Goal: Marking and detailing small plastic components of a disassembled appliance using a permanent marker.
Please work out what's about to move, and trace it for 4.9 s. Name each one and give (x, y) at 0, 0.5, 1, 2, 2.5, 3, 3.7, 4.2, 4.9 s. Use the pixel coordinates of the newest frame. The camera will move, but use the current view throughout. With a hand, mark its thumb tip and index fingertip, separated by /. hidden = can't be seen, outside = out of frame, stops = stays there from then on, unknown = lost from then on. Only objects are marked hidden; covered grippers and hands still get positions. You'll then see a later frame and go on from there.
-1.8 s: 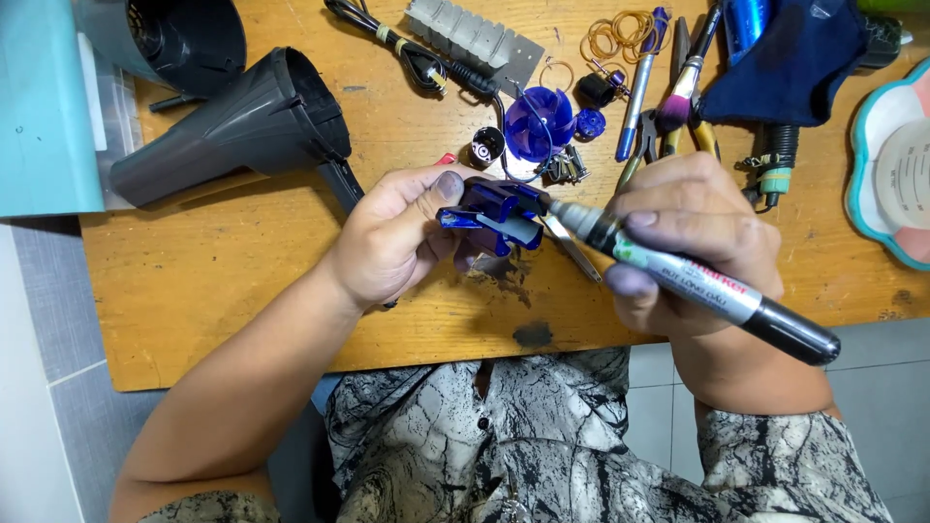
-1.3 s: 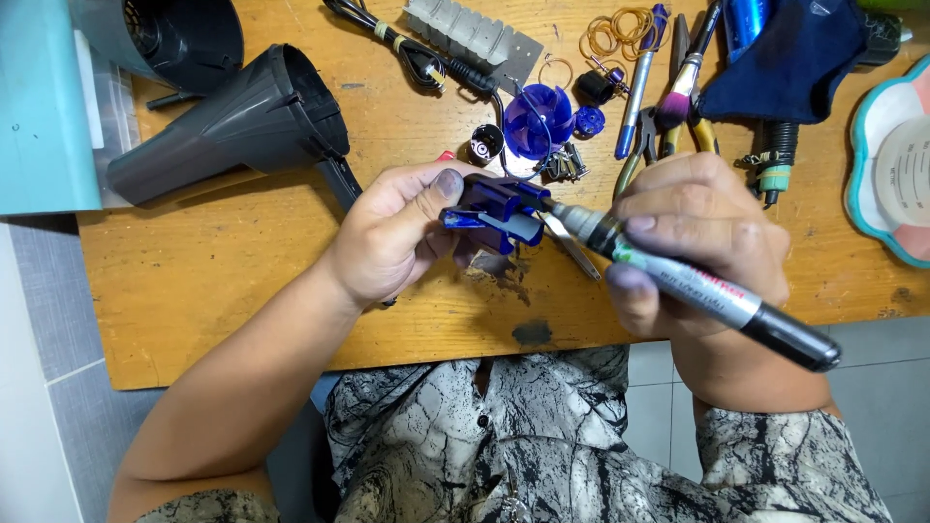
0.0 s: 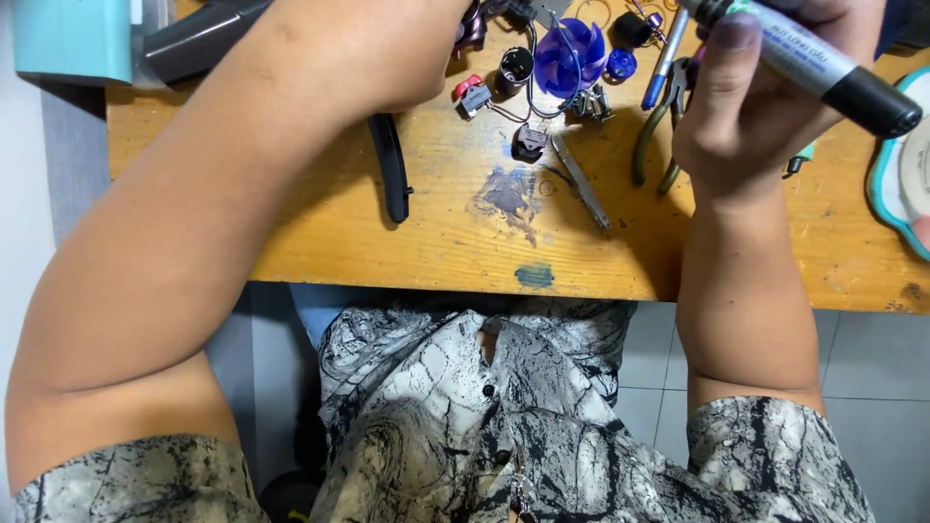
permanent marker: (796, 55) (793, 49) (784, 57) (790, 34) (737, 48) (709, 126) (619, 89) (755, 40) (646, 62)
blue cylindrical motor casing: (513, 70) (513, 70) (517, 71) (528, 76) (521, 77) (514, 99) (537, 70) (527, 115) (522, 90)
right hand: (745, 28)/(771, 15) (739, 25)/(762, 8) (730, 27)/(755, 14) (745, 19)/outside (689, 38)/outside (644, 126)/(656, 69) (563, 112)/(601, 51) outside (671, 86)/outside

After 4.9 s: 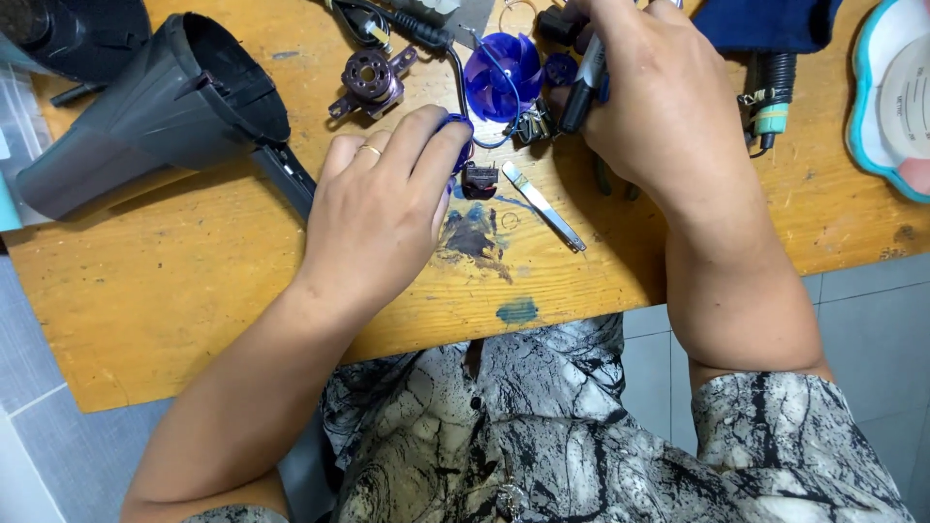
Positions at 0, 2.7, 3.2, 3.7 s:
small round blue motor end cap: (559, 68) (448, 124) (459, 118) (448, 107)
left hand: (430, 173)/(460, 131) (437, 127)/(434, 64) (437, 138)/(437, 65) (403, 125)/(414, 59)
right hand: (621, 92)/outside outside unknown

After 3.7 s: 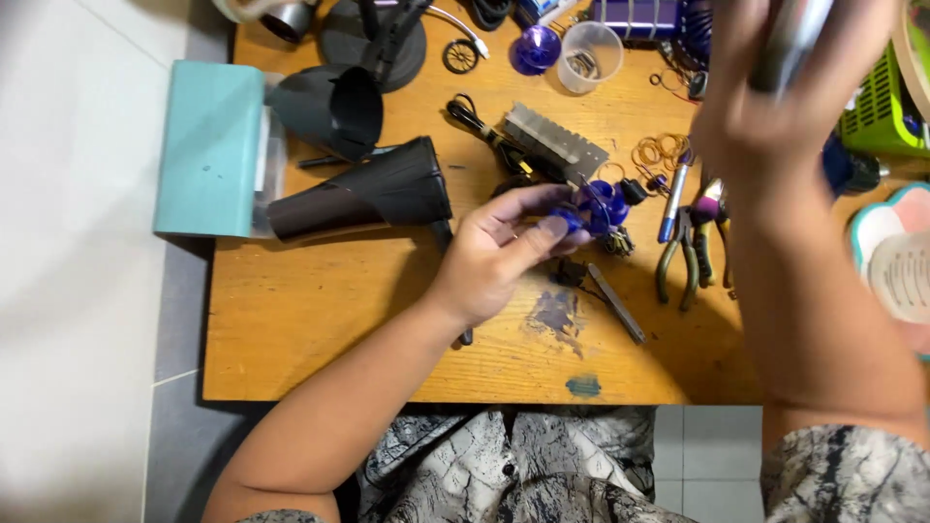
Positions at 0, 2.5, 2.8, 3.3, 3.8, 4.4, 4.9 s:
permanent marker: (792, 36) hidden (766, 255) (701, 287) (728, 303) (734, 269) (718, 258)
small round blue motor end cap: (567, 221) (567, 225) (582, 232) (591, 246) (586, 238) (576, 236) (569, 228)
left hand: (560, 227)/(570, 190) (561, 244)/(564, 215) (582, 254)/(578, 228) (587, 269)/(601, 220) (600, 259)/(601, 217) (581, 254)/(580, 215) (568, 252)/(564, 205)

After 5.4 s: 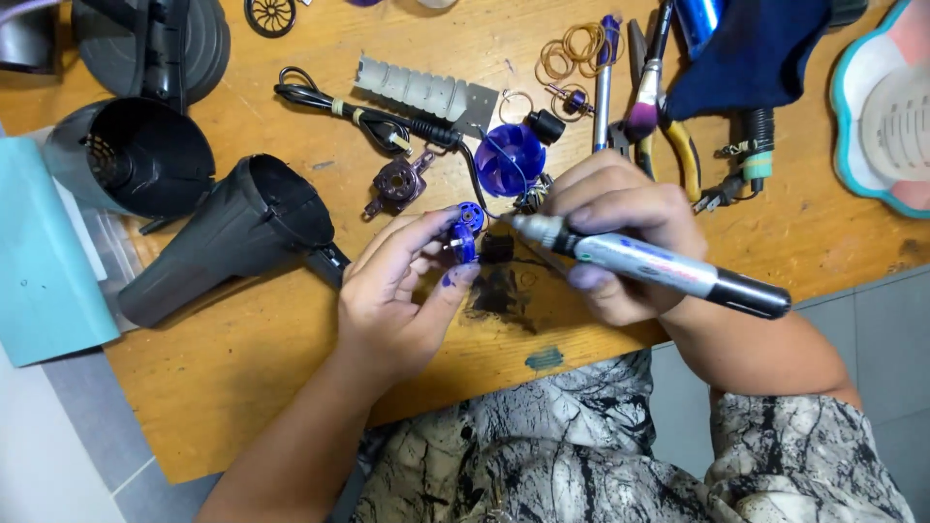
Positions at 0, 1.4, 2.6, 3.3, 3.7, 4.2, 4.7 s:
permanent marker: (648, 266) (637, 303) (653, 317) (657, 320) (652, 325) (651, 329) (651, 335)
small round blue motor end cap: (464, 244) (479, 258) (485, 265) stops
left hand: (471, 269)/(450, 212) (481, 276)/(479, 231) (483, 281)/(483, 239) stops
right hand: (579, 275)/(583, 231) (551, 306)/(563, 263) (554, 303)/(572, 273) (557, 323)/(570, 278) (554, 326)/(567, 278) (554, 325)/(566, 279) (553, 326)/(569, 286)

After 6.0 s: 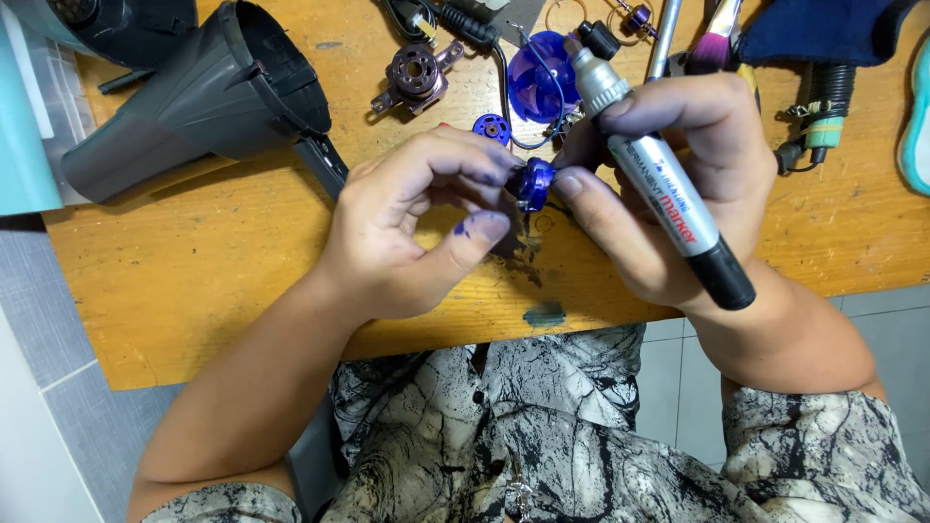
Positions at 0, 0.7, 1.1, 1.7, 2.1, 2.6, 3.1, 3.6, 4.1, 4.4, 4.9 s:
permanent marker: (661, 177) (685, 209) (654, 243) (665, 255) (685, 255) (686, 278) (681, 285) (683, 284) (719, 271) (806, 170) (642, 191)
small round blue motor end cap: (535, 185) (507, 165) (508, 171) (508, 169) (509, 170) (515, 176) (510, 175) (510, 175) (516, 178) (508, 169) (511, 158)
left hand: (502, 222)/(499, 175) (490, 188)/(483, 193) (487, 193)/(480, 196) (491, 199)/(488, 199) (486, 200)/(486, 197) (490, 205)/(493, 199) (489, 205)/(487, 202) (487, 205)/(487, 207) (488, 205)/(489, 207) (482, 197)/(480, 198) (485, 178)/(484, 180)
right hand: (570, 174)/(634, 124) (652, 202)/(660, 125) (568, 220)/(585, 168) (564, 218)/(581, 175) (570, 219)/(590, 165) (576, 225)/(600, 192) (576, 237)/(591, 202) (570, 242)/(587, 201) (625, 230)/(632, 197) (728, 129)/(718, 119) (652, 182)/(619, 157)

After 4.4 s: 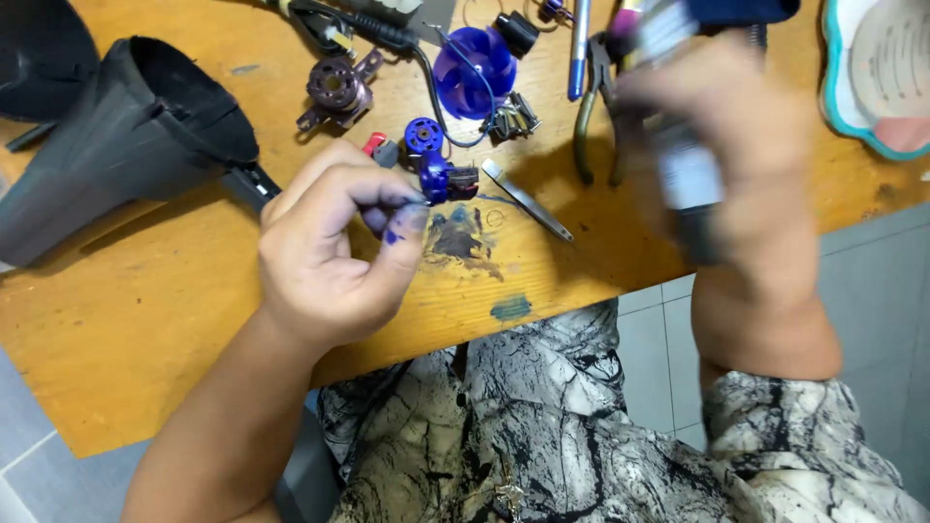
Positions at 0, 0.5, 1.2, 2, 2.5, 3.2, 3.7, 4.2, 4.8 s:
permanent marker: (683, 153) (566, 181) (532, 208) stops
small round blue motor end cap: (434, 177) (436, 166) (457, 178) (440, 181) (428, 184) (433, 166) (437, 154) (428, 131) (497, 200)
metal tweezers: (526, 200) (526, 200) (728, 136) (457, 176) (461, 185) (496, 209) (447, 260) (415, 221) (446, 238)
left hand: (414, 209)/(412, 209) (413, 189)/(414, 191) (388, 200)/(428, 193) (398, 208)/(406, 234) (403, 204)/(413, 231) (415, 207)/(419, 204) (440, 211)/(463, 221) (422, 200)/(434, 223) (454, 237)/(465, 256)
right hand: (641, 109)/(631, 100) (588, 165)/(552, 146) (644, 149)/(655, 135) (420, 173)/(439, 149) (429, 175)/(443, 158) (445, 188)/(457, 165) (451, 275)/(450, 251) (537, 215)/(566, 183) (499, 242)/(545, 108)

